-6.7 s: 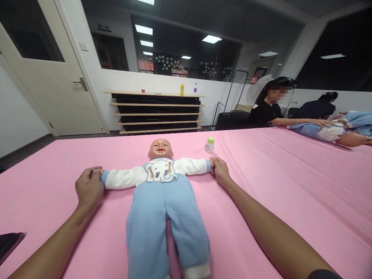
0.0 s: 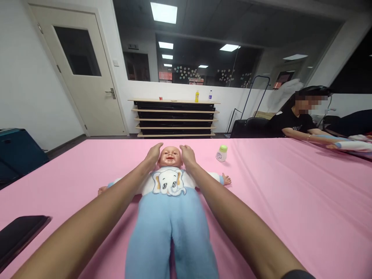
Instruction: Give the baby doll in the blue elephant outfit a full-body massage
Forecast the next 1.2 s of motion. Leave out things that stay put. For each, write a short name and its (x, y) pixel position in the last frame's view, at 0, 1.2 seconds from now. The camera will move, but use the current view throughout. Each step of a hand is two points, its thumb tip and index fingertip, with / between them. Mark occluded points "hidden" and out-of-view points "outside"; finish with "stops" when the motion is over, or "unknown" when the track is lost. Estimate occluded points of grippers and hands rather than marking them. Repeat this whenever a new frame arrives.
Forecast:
right hand: (181, 145)/(182, 145) (220, 154)/(217, 151)

